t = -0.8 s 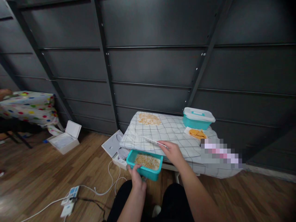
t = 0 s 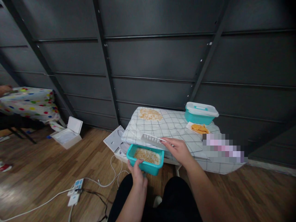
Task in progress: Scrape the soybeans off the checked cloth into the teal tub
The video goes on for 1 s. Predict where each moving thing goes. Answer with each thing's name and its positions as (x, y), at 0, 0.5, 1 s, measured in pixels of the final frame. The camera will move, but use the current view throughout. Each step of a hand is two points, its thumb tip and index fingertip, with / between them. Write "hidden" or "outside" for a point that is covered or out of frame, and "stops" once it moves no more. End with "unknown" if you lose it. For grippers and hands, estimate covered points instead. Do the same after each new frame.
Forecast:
open teal tub: (146, 159) (146, 159) (136, 161)
white slotted scraper: (153, 141) (151, 149) (155, 164)
left hand: (141, 159)/(131, 157) (141, 158)/(131, 157) (141, 165)/(130, 163)
right hand: (164, 142)/(158, 140) (161, 148)/(156, 147) (163, 153)/(161, 153)

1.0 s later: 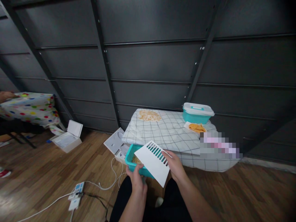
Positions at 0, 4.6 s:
open teal tub: (136, 160) (153, 161)
white slotted scraper: (154, 162) (148, 114)
left hand: (141, 164)/(131, 162) (137, 158)/(141, 160)
right hand: (161, 151)/(160, 152) (154, 113)/(150, 112)

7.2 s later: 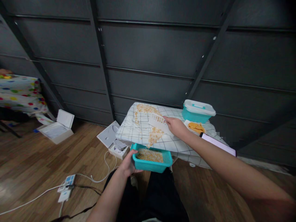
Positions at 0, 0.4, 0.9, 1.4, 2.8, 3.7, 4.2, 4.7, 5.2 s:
open teal tub: (152, 159) (151, 159) (152, 160) (152, 160) (142, 152) (146, 157) (147, 155) stops
white slotted scraper: (160, 123) (158, 127) (158, 135) (147, 120) (140, 100) (138, 106) (138, 106) (138, 107) (140, 109)
pile of soybeans: (154, 129) (154, 132) (152, 135) (152, 122) (152, 122) (154, 119) stops
left hand: (137, 151)/(141, 154) (137, 152)/(141, 154) (138, 153)/(143, 155) (138, 153)/(142, 155) (131, 151)/(134, 152) (132, 154)/(137, 155) (132, 154)/(137, 153) stops
right hand: (169, 123)/(162, 118) (166, 126)/(161, 122) (163, 132)/(160, 132) (155, 122)/(151, 119) (146, 98)/(144, 98) (144, 105)/(141, 105) (144, 105)/(141, 106) (146, 105)/(143, 106) (148, 107)/(144, 108)

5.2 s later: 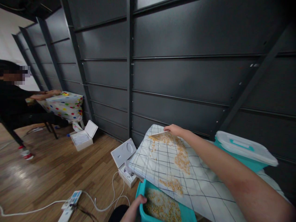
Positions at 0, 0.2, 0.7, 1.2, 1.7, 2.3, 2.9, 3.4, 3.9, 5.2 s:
open teal tub: (165, 205) (166, 207) (166, 207) (166, 211) (167, 217) (168, 219) (168, 215) (168, 220) outside outside
white slotted scraper: (159, 133) (160, 134) (156, 133) (158, 139) (162, 149) (168, 162) (170, 128) (167, 132) (169, 142) hidden
pile of soybeans: (176, 150) (176, 151) (175, 152) (175, 154) (178, 156) (180, 159) (174, 153) (174, 155) (175, 159) hidden
left hand: (145, 197)/(152, 195) (146, 197)/(152, 195) (145, 197)/(152, 195) (145, 199)/(151, 206) (144, 200)/(152, 206) (147, 200)/(153, 209) (146, 200)/(151, 207) (146, 206)/(154, 211) (150, 215)/(157, 220) (142, 214)/(149, 219)
right hand: (169, 132)/(164, 133) (170, 133)/(166, 134) (163, 130)/(159, 130) (167, 137)/(162, 137) unknown

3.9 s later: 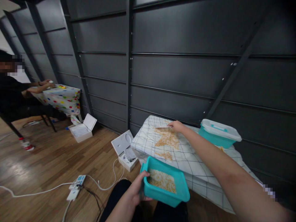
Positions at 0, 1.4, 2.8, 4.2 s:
open teal tub: (165, 183) (159, 179) (160, 182) (160, 178)
white slotted scraper: (163, 128) hidden (165, 134) (167, 147)
pile of soybeans: (167, 139) hidden (166, 146) (165, 145)
left hand: (148, 173)/(152, 178) (142, 173)/(147, 177) (144, 172)/(149, 177) (145, 167)/(150, 172)

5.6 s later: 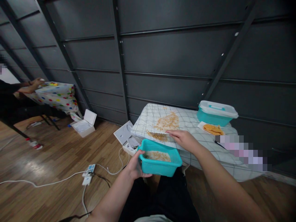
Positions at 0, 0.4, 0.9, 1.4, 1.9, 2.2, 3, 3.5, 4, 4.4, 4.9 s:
open teal tub: (160, 158) (161, 157) (159, 156) (155, 154) (158, 153) (160, 155) (164, 155) stops
white slotted scraper: (160, 133) (164, 135) (152, 123) (147, 128) (157, 139) (167, 127) (178, 119) (175, 126) (173, 133) (174, 137) (164, 130)
left hand: (145, 151)/(150, 155) (146, 150)/(152, 154) (144, 149)/(149, 153) (141, 147)/(146, 151) (144, 147)/(149, 151) (146, 147)/(150, 152) (150, 148)/(154, 152) stops
right hand: (171, 136)/(165, 132) (171, 136)/(167, 132) (160, 122)/(157, 119) (156, 126)/(153, 126) (170, 136)/(165, 138) (179, 128)/(174, 126) (186, 124)/(185, 121) (184, 131)/(182, 128) (182, 140)/(179, 136) (182, 144)/(179, 138) (174, 134)/(170, 130)

